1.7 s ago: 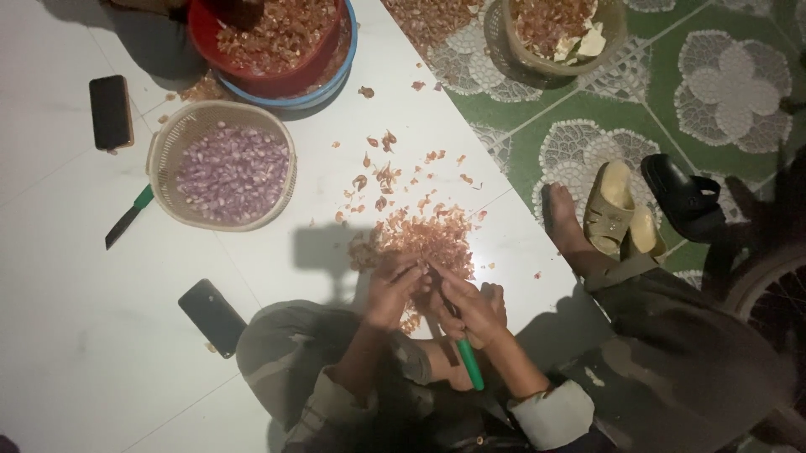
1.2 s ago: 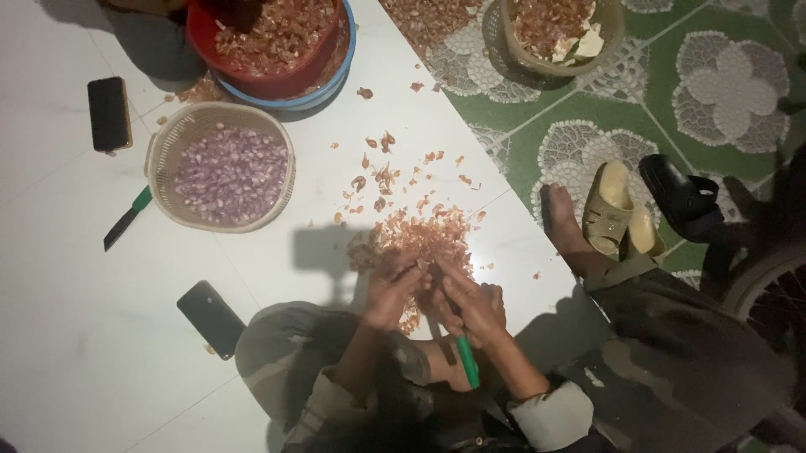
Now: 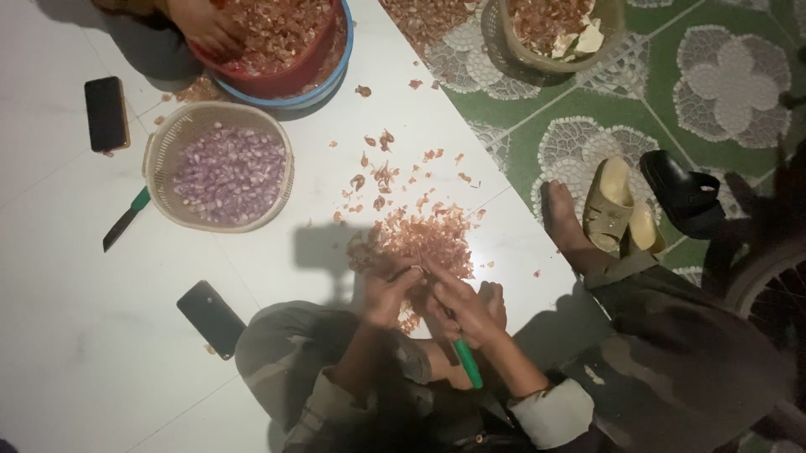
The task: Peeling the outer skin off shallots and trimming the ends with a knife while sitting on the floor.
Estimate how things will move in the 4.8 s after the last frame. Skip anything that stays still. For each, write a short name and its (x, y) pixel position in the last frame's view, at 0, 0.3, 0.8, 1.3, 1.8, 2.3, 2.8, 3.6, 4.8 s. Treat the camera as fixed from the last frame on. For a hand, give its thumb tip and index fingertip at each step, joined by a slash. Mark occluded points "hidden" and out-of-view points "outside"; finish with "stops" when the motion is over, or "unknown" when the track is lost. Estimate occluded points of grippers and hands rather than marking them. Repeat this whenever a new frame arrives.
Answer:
green-handled knife: (455, 332) (456, 332) (455, 332) (457, 331) (462, 327) (460, 320) (450, 321) (457, 316) (467, 305)
left hand: (417, 271)/(416, 262) (418, 271)/(417, 265) (419, 271)/(417, 262) (417, 271)/(419, 264) (418, 268)/(416, 262) (402, 263)/(400, 254) (311, 190)/(309, 190) (402, 241)/(400, 237) (474, 109)/(455, 92)
right hand: (438, 284)/(425, 261) (440, 284)/(427, 261) (438, 284)/(424, 263) (441, 281)/(427, 262) (445, 277)/(432, 268) (446, 269)/(434, 277) (433, 277)/(433, 282) (440, 267)/(431, 283) (463, 261)/(466, 256)

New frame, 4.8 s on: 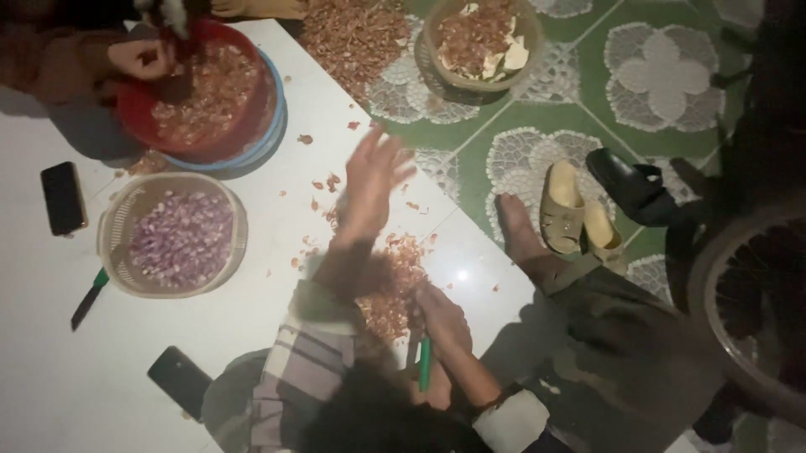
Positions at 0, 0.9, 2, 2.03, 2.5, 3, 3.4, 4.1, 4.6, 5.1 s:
green-handled knife: (426, 335) (418, 332) (422, 380) (422, 382) (409, 379) stops
left hand: (394, 151)/(381, 134) (323, 170)/(325, 189) (370, 307)/(379, 304) (366, 307)/(376, 302) (367, 312)/(374, 309) (377, 312)/(375, 300) (375, 317)/(373, 308) (377, 318)/(371, 311) (377, 319)/(371, 314) (375, 318)/(367, 318)
right hand: (414, 293)/(422, 285) (409, 293)/(402, 291) (406, 330)/(399, 318) (406, 331)/(398, 324) (394, 335)/(385, 308) (385, 342)/(378, 311) (389, 340)/(380, 310) (391, 336)/(379, 309) stops

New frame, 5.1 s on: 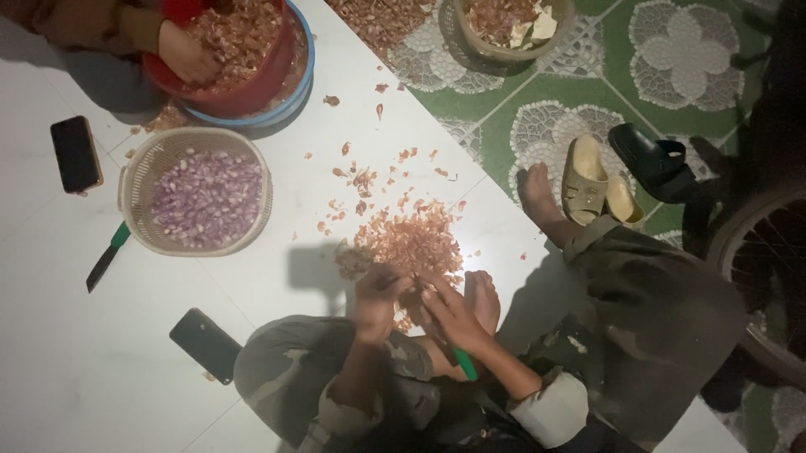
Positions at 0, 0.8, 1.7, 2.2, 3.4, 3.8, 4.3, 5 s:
left hand: (409, 277)/(400, 276) (404, 272)/(392, 265) (407, 269)/(404, 261) (404, 268)/(402, 261) (424, 283)/(425, 275) (404, 284)/(406, 277) (410, 273)/(404, 267) (412, 273)/(407, 270)
right hand: (429, 290)/(415, 269) (431, 279)/(425, 274) (430, 284)/(421, 258) (437, 276)/(428, 256) (436, 279)/(429, 266) (428, 292)/(412, 266) stops

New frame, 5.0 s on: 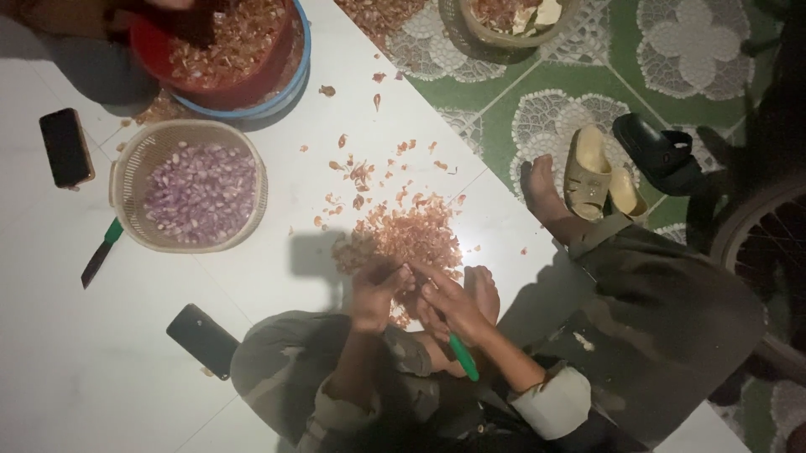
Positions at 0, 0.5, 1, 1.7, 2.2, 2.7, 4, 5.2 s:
green-handled knife: (447, 328) (445, 327) (446, 327) (446, 325) (447, 325) (448, 322) (439, 314) (439, 330)
left hand: (408, 268)/(404, 264) (408, 270)/(404, 265) (410, 270)/(404, 263) (410, 269)/(404, 263) (409, 268)/(405, 259) (409, 266)/(407, 258) (319, 184)/(325, 192) (408, 275)/(407, 276)
right hand: (426, 286)/(409, 263) (424, 283)/(410, 269) (425, 284)/(410, 265) (424, 290)/(409, 267) (425, 286)/(413, 267) (430, 277)/(418, 258) (424, 268)/(420, 253) (420, 287)/(409, 268)

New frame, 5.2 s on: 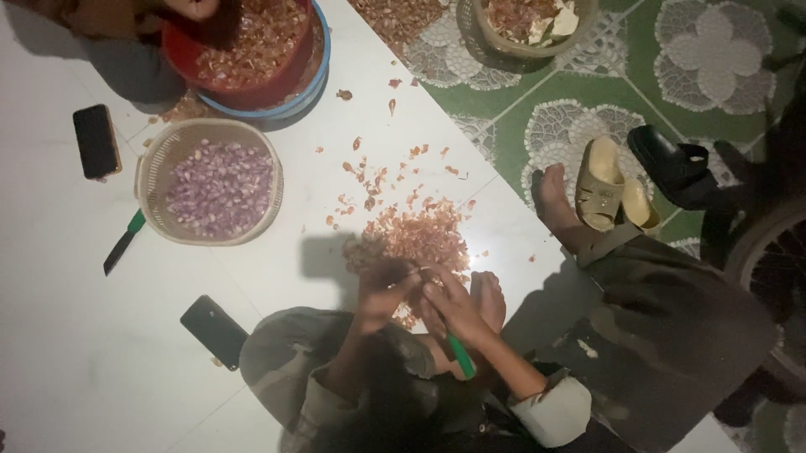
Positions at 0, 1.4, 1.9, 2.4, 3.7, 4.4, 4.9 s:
left hand: (417, 271)/(417, 272) (366, 315)/(410, 268) (384, 300)/(413, 267) (395, 279)/(411, 263) (417, 258)/(404, 275) stops
right hand: (428, 284)/(418, 265) (434, 276)/(427, 253) (434, 274)/(426, 255) (434, 273)/(427, 256) (427, 278)/(419, 254) (429, 272)/(423, 259) (435, 268)/(429, 259)

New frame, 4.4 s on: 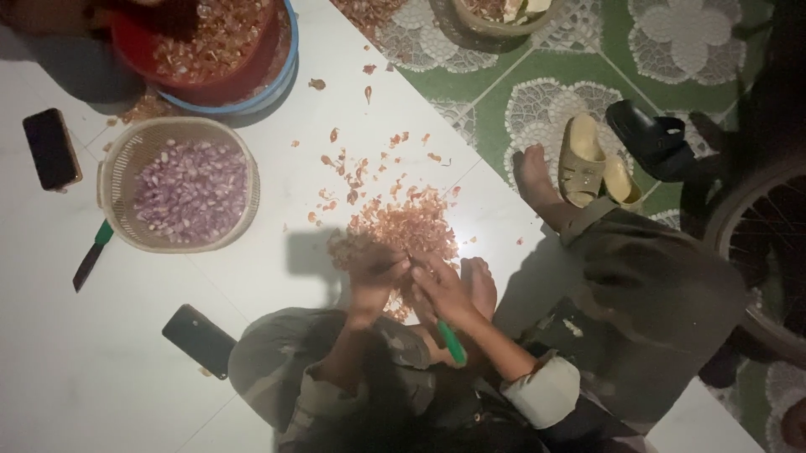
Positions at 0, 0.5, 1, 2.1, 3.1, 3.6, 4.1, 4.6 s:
left hand: (405, 250)/(399, 264) (404, 251)/(406, 254) (404, 254)/(409, 252) (405, 258)/(393, 268) (404, 259)/(409, 252) (403, 258)/(404, 255) (402, 258)/(403, 254) (403, 257)/(402, 246)

